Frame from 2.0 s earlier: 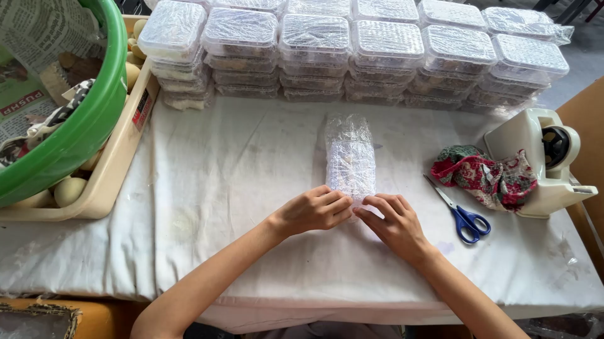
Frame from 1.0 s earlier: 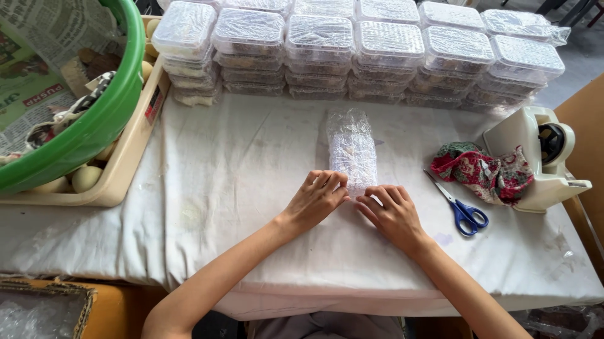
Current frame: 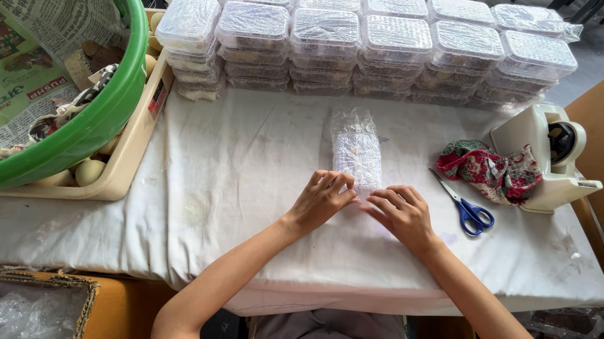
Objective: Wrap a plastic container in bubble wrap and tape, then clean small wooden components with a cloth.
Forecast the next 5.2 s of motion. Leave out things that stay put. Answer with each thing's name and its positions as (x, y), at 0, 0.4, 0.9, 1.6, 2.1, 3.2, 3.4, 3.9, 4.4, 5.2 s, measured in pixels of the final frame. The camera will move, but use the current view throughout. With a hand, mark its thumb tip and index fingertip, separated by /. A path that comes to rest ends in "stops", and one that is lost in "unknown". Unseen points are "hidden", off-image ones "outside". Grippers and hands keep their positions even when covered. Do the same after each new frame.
bubble-wrapped plastic container: (357, 160) (361, 164) (361, 174) (361, 176) (369, 185) (371, 159) (367, 161) (369, 164) (371, 164) (377, 167)
left hand: (355, 203)/(349, 195) (357, 203)/(354, 196) (352, 206)/(359, 200) (361, 196)/(359, 190) (369, 200)/(374, 191) (378, 138)/(365, 128) (375, 133)/(361, 120) (379, 144)/(365, 127) (379, 145)/(359, 133) (385, 150)/(365, 137)
right hand: (364, 209)/(370, 199) (369, 210)/(368, 199) (373, 208)/(373, 200) (373, 203)/(381, 191) (380, 203)/(382, 192) (388, 137)/(395, 126) (385, 134)/(395, 122) (386, 145)/(398, 136) (556, 159)/(551, 160) (597, 170)/(590, 173)

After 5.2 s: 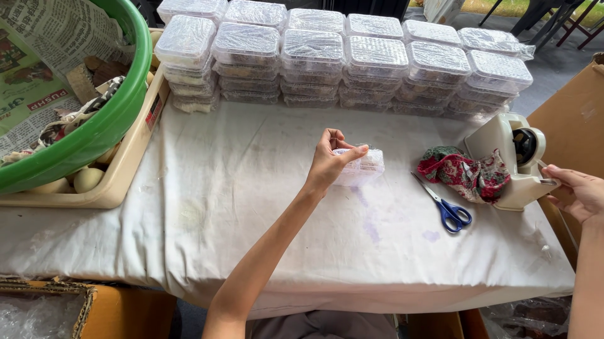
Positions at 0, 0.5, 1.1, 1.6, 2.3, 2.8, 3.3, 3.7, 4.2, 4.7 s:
bubble-wrapped plastic container: (359, 166) (360, 169) (356, 167) (353, 167) (358, 177) (354, 177) (356, 179) (360, 181) (360, 184) (346, 204)
strip of clear tape: hidden (545, 166) (540, 188) (525, 201) (427, 194) (366, 172) (365, 170) (369, 174) hidden hidden
left hand: (365, 150)/(347, 139) (366, 152)/(348, 141) (361, 150)/(343, 140) (359, 150)/(341, 140) (362, 166)/(345, 155) (363, 167)/(344, 154) (364, 168)/(344, 157) (363, 169)/(343, 156) (362, 170)/(341, 158) (354, 232)/(349, 218)
right hand: (551, 166)/(545, 169) (558, 169)/(556, 173) (539, 196)/(546, 193) (523, 203)/(531, 201) (427, 202)/(429, 196) (371, 179)/(373, 175) (364, 180)/(371, 166) (373, 179)/(378, 173) (368, 168)/(367, 166) (387, 159)/(382, 159)

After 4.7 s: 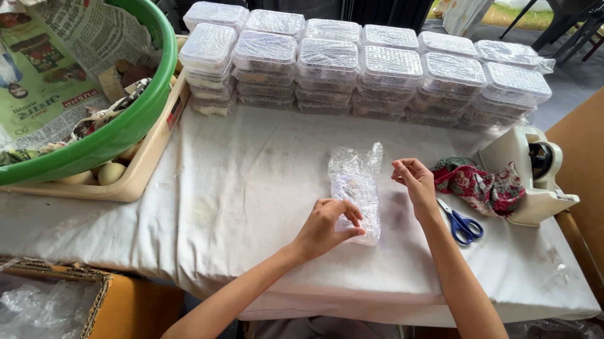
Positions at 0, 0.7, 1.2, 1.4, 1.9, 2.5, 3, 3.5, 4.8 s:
bubble-wrapped plastic container: (356, 205) (351, 193) (360, 177) (349, 190) (341, 163) (343, 164) (342, 171) (339, 167) (339, 167)
blue-handled scissors: (453, 218) (453, 218) (453, 218) (453, 218) (453, 218) (450, 210) (448, 235) (459, 233) (373, 226)
left hand: (363, 233)/(358, 219) (347, 169)/(338, 149) (351, 203)/(338, 157) (321, 195)/(356, 164) (348, 207)/(342, 190) (355, 228)/(361, 204) (312, 234)/(331, 222) (337, 263)/(338, 219) (336, 254)/(342, 226)
right hand: (398, 164)/(394, 164) (379, 173)/(388, 159) (395, 159)/(401, 150) (390, 164)/(390, 158) (366, 192)/(367, 181) (443, 209)/(443, 198) (460, 252)/(469, 233) (467, 254)/(482, 246) (387, 234)/(396, 239)

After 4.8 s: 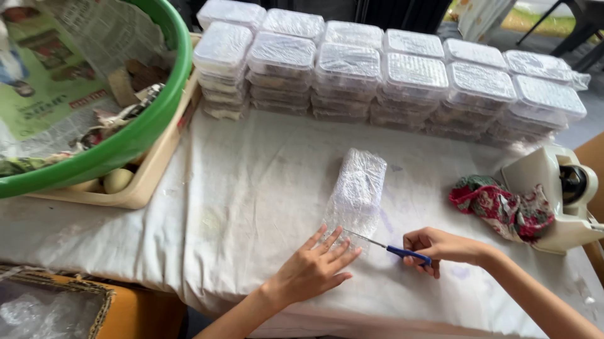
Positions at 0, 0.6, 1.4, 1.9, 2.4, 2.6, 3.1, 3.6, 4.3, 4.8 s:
blue-handled scissors: (391, 249) (393, 244) (393, 245) (393, 244) (387, 241) (389, 243) (385, 242) (373, 239) (366, 238) (406, 253)
bubble wrap scrap: hidden hidden hidden hidden hidden hidden hidden hidden (351, 250) (321, 273)
left hand: (352, 278)/(359, 249) (332, 228)/(306, 201) (345, 230)/(328, 229) (341, 227)/(327, 224) (346, 233)/(328, 226) (348, 234)/(331, 229) (348, 237)/(329, 229) (351, 238)/(327, 224) (338, 236)/(324, 227) (312, 256)/(309, 245)
right hand: (406, 259)/(415, 264) (409, 254)/(418, 257) (410, 254)/(419, 258) (410, 257)/(419, 257) (404, 253)/(413, 253) (407, 255)/(418, 254) (400, 255)/(415, 252) (392, 251)/(402, 249) (379, 249)/(396, 248) (418, 273)/(432, 261)

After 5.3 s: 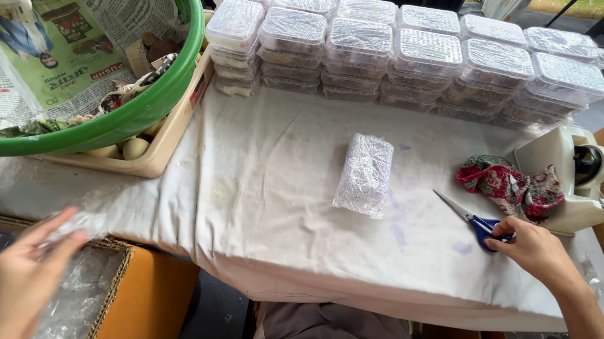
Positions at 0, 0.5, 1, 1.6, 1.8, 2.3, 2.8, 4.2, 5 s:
blue-handled scissors: (474, 220) (475, 218) (475, 218) (475, 218) (475, 218) (491, 210) (496, 210) stops
bubble wrap scrap: (83, 222) (85, 267) (92, 267) hidden hidden hidden hidden hidden hidden
left hand: (77, 236)/(70, 210) (94, 268)/(75, 258) (93, 266)/(91, 260) (63, 246)/(64, 247) (73, 244)/(66, 238) (182, 226)/(176, 218) (358, 217)/(371, 211) (323, 199)/(339, 197) (353, 202)/(356, 203)
right hand: (489, 243)/(500, 236) (486, 235)/(499, 233) (486, 237)/(501, 235) (487, 236)/(499, 234) (488, 237)/(498, 234) (495, 228)/(512, 229) (398, 227)/(403, 213) (372, 211)/(373, 203) (382, 218)/(377, 210)

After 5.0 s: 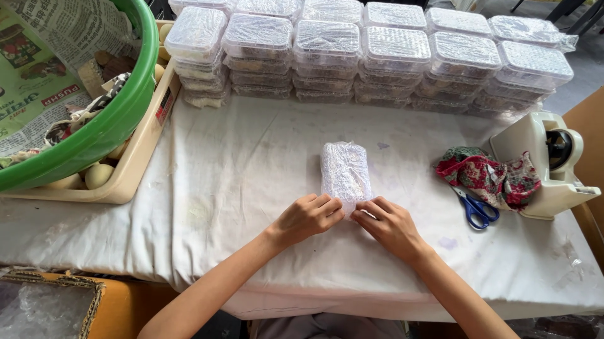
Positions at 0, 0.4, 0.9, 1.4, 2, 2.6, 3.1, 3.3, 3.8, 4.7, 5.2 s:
left hand: (330, 208)/(333, 210) (336, 218)/(333, 210) (328, 208)/(331, 208) (334, 211)/(333, 210) (355, 214)/(346, 209) (349, 213)/(359, 203) (352, 211)/(357, 201) (354, 213)/(355, 195) (346, 210)/(353, 206) (351, 211)/(351, 207) (349, 214)/(346, 209)
right hand: (360, 222)/(355, 215) (363, 227)/(353, 213) (354, 216)/(357, 209) (355, 216)/(358, 210) (358, 219)/(357, 208) (362, 219)/(362, 207) (360, 214)/(366, 203) (362, 213)/(365, 206) (359, 215)/(359, 206) stops

